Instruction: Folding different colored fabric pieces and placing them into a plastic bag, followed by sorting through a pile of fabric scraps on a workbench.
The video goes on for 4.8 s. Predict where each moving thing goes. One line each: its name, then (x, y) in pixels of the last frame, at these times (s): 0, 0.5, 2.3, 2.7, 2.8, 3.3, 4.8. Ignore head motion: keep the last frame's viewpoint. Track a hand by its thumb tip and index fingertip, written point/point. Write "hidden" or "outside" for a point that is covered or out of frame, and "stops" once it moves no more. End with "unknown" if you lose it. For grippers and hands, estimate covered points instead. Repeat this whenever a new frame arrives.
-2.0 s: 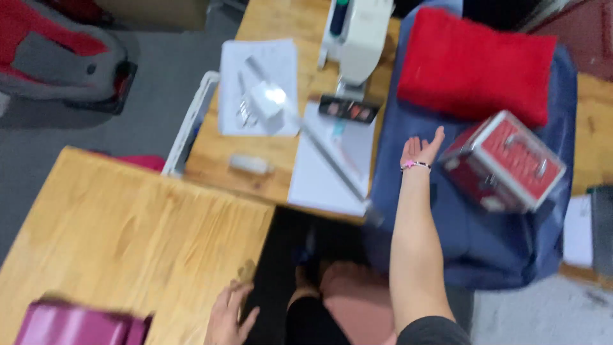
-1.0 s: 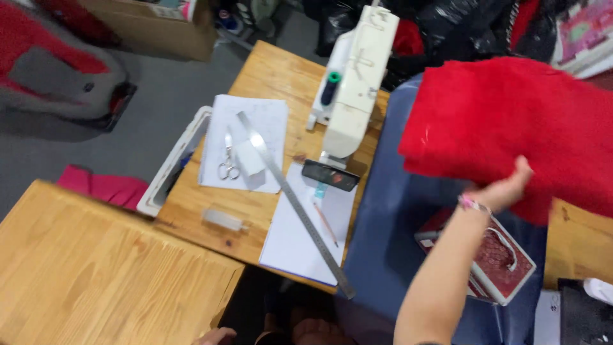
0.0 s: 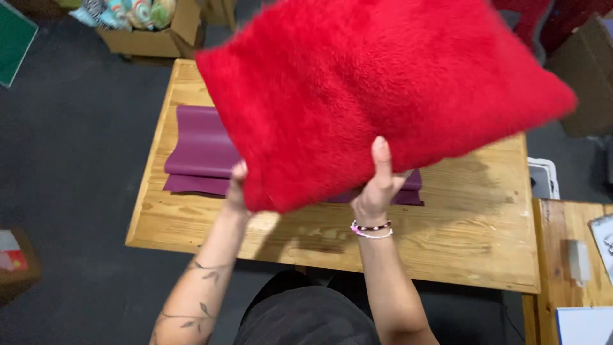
folded red plush fabric: (369, 91) (297, 140) (288, 150) (286, 148) (289, 150) (285, 151) (294, 155)
left hand: (259, 160)/(268, 138) (229, 136)/(226, 147) unknown
right hand: (377, 137)/(410, 127) (305, 210)/(304, 207) (387, 164)/(400, 161) (351, 159)/(370, 155) (352, 158)/(372, 152) (344, 154)/(364, 163) (316, 161)/(321, 139)

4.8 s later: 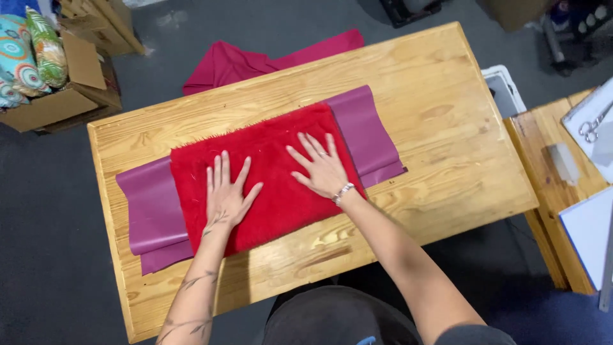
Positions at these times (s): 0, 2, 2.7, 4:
folded red plush fabric: (266, 177) (244, 174) (167, 153) (203, 142)
folded purple vinyl sheet: (263, 180) (346, 122) (163, 150) (307, 99)
left hand: (262, 184)/(248, 159) (162, 180)/(157, 183) (41, 207)/(37, 217) (351, 222)/(349, 209)
right hand: (291, 173)/(287, 148) (365, 134)/(376, 138) (274, 80)/(285, 71) (405, 230)/(410, 234)

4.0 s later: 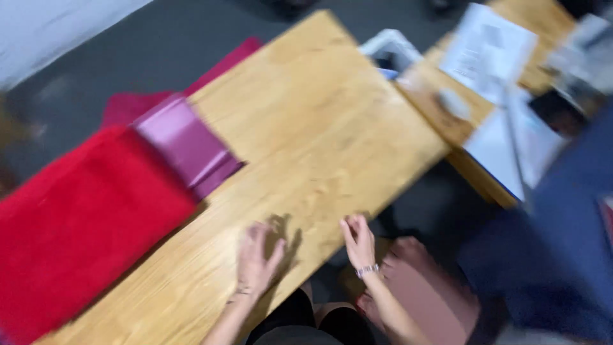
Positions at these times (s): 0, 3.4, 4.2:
left hand: (281, 242)/(275, 231) outside outside
right hand: (342, 223)/(349, 225) outside unknown

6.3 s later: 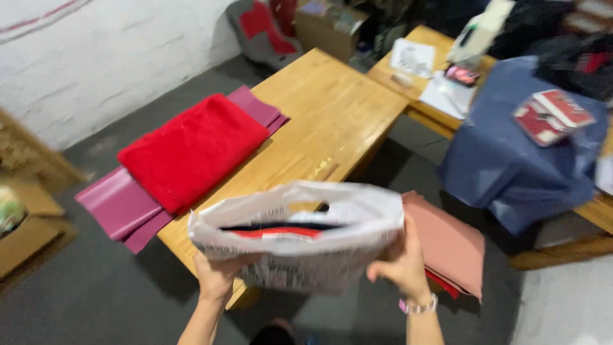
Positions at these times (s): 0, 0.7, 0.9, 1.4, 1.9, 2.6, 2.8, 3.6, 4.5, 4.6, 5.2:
white printed plastic bag: (297, 241) (314, 118) (311, 127) (334, 143) (312, 141) (318, 161) (329, 141) (198, 262) (273, 222) stops
stack of small black fabric pieces: hidden hidden hidden hidden hidden hidden hidden (322, 148) (332, 131) (315, 129) (243, 209)
stack of black and navy fabric panels: (287, 225) (316, 62) (313, 66) (330, 80) (376, 74) hidden hidden (324, 114) (327, 72) stops
smooth red fabric panels: (278, 233) (316, 103) (306, 115) (331, 119) (386, 134) (377, 156) (368, 160) (345, 169) (351, 88) stops
white patterned fabric: hidden hidden hidden hidden hidden hidden hidden (353, 171) (360, 138) stops
left hand: (258, 256)/(238, 238) (294, 143)/(268, 133) (293, 141)/(273, 139) (313, 149)/(295, 150) (331, 131)/(329, 130) (277, 161)/(275, 164) (294, 111)/(298, 114) (142, 310)/(147, 312) (277, 172)/(256, 167) (286, 157)/(268, 164) (220, 229)/(214, 229)
right hand: (366, 275)/(388, 211) (343, 113)/(344, 95) (340, 122)/(338, 108) (345, 147)/(343, 138) (350, 117)/(341, 120) (351, 135)/(350, 143) (359, 132)/(356, 140) (339, 115)/(337, 113) (340, 130)/(322, 119) (337, 127)/(316, 110) (316, 138)/(315, 136)

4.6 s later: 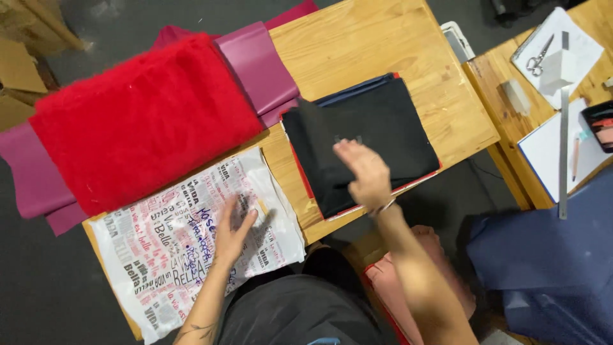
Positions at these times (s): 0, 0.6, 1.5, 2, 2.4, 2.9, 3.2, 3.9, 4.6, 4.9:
stack of small black fabric pieces: (330, 153) (201, 219) (192, 231) stops
stack of black and navy fabric panels: (378, 129) (378, 129) (387, 131) (403, 129) (411, 138) (420, 124) (433, 114) (413, 121) (405, 117) (434, 111)
left hand: (258, 210)/(238, 194) (152, 256)/(152, 243) (319, 168)/(296, 159) (332, 175)/(343, 178) (308, 176)/(309, 183) (323, 161)/(291, 136) (372, 166)/(380, 105) (382, 125)/(390, 102) (385, 165)/(410, 129) (360, 161)/(383, 120)
right hand: (358, 179)/(334, 148) (319, 184)/(318, 180) (379, 171)/(377, 163) (410, 147)/(422, 129) (426, 143)/(424, 133) (430, 149)/(431, 140) (432, 162)/(428, 157) (428, 160)/(436, 158) (441, 135)/(427, 125) (431, 151)/(435, 111)

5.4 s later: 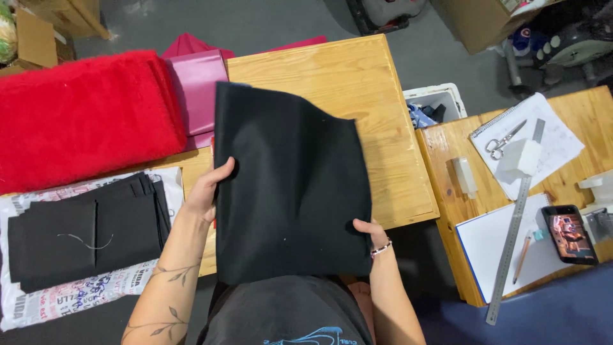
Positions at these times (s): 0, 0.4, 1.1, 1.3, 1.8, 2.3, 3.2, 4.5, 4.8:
stack of black and navy fabric panels: (290, 187) (300, 179) (308, 145) (340, 89) stops
smooth red fabric panels: (213, 153) (213, 153) (213, 153) (213, 153) (213, 153) (283, 180) (280, 176) (275, 177) (272, 180)
white patterned fabric: (291, 245) (291, 245) (291, 245) (291, 245) (291, 245) (291, 245) (311, 218) (312, 206) (308, 204)
left hand: (233, 161)/(238, 151) (241, 153)/(244, 148) (246, 184)/(240, 169) (276, 202)/(266, 178) (290, 234)/(284, 234) (286, 243)/(281, 222) (277, 218)/(277, 208) (287, 211)/(280, 220) (276, 205)/(265, 225)
right hand: (353, 222)/(348, 202) (345, 205)/(352, 188) (359, 164)/(368, 150) (368, 127)/(391, 111) (355, 201)/(359, 200) (339, 218)/(342, 219) (370, 195)/(347, 206) (329, 203)/(323, 195) (327, 203)/(323, 198)

